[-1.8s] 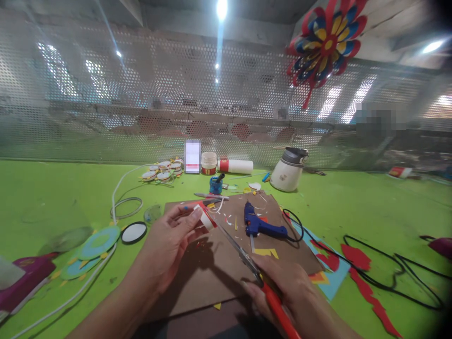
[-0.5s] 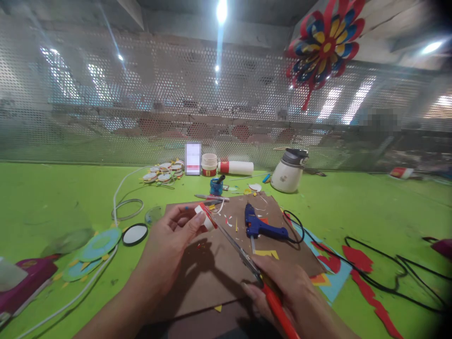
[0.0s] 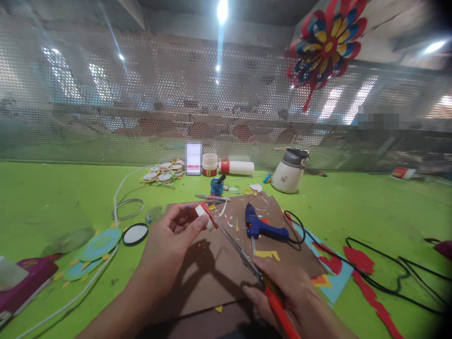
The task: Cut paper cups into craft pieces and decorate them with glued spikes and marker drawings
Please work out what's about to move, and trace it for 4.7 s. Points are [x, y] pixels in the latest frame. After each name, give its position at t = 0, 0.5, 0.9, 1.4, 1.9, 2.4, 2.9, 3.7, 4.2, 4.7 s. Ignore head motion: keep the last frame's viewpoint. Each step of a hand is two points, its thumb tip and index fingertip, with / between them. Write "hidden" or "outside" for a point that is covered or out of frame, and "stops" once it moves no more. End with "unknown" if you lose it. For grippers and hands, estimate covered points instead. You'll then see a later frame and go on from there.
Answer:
right hand: [252, 288]/[246, 276] [251, 285]/[245, 279] [249, 284]/[244, 274] [249, 287]/[246, 284] [250, 288]/[243, 278] [248, 286]/[245, 285] [251, 287]/[242, 283] [250, 288]/[243, 278] [253, 285]/[248, 278] [252, 284]/[246, 267]

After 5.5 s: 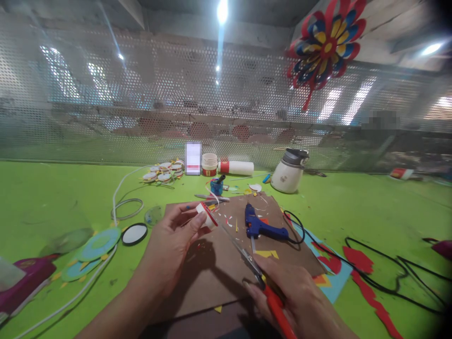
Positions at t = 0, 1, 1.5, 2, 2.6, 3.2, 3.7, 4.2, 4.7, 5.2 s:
right hand: [252, 287]/[246, 269] [252, 285]/[248, 274] [254, 285]/[247, 277] [253, 284]/[249, 273] [253, 286]/[248, 272] [255, 285]/[248, 276] [252, 286]/[248, 278] [253, 284]/[248, 275] stops

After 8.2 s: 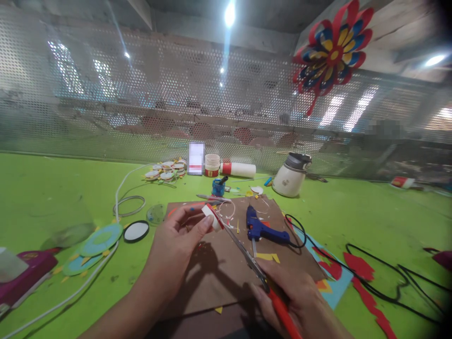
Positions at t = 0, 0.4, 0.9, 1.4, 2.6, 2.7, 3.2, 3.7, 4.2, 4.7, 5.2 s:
right hand: [258, 286]/[246, 276] [259, 284]/[247, 269] [260, 286]/[248, 273] [258, 285]/[251, 277] [260, 285]/[251, 272] [261, 284]/[252, 274] [259, 285]/[253, 274] [258, 284]/[251, 270] [258, 283]/[251, 269] [260, 284]/[250, 267] [263, 282]/[252, 264]

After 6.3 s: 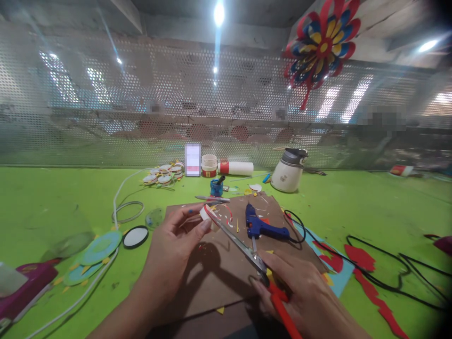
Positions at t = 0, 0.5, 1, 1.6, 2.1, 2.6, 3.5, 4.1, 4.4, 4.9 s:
white paper cup base with red rim: [209, 218] [209, 218] [208, 217] [210, 219] [203, 214] [193, 207] [205, 214] stops
large red-handled scissors: [266, 272] [267, 273] [266, 271] [267, 267] [267, 261] [263, 266] stops
left hand: [215, 217]/[209, 209] [214, 217]/[209, 209] [214, 220]/[207, 209] [215, 220]/[203, 210] [211, 219]/[197, 205] [204, 212]/[192, 196] [210, 217]/[204, 209] stops
right hand: [259, 281]/[251, 261] [262, 282]/[252, 265] [260, 281]/[254, 271] [266, 274]/[252, 255] [259, 267]/[252, 249] [254, 281]/[250, 252] [253, 288]/[253, 251] [252, 289]/[252, 254] stops

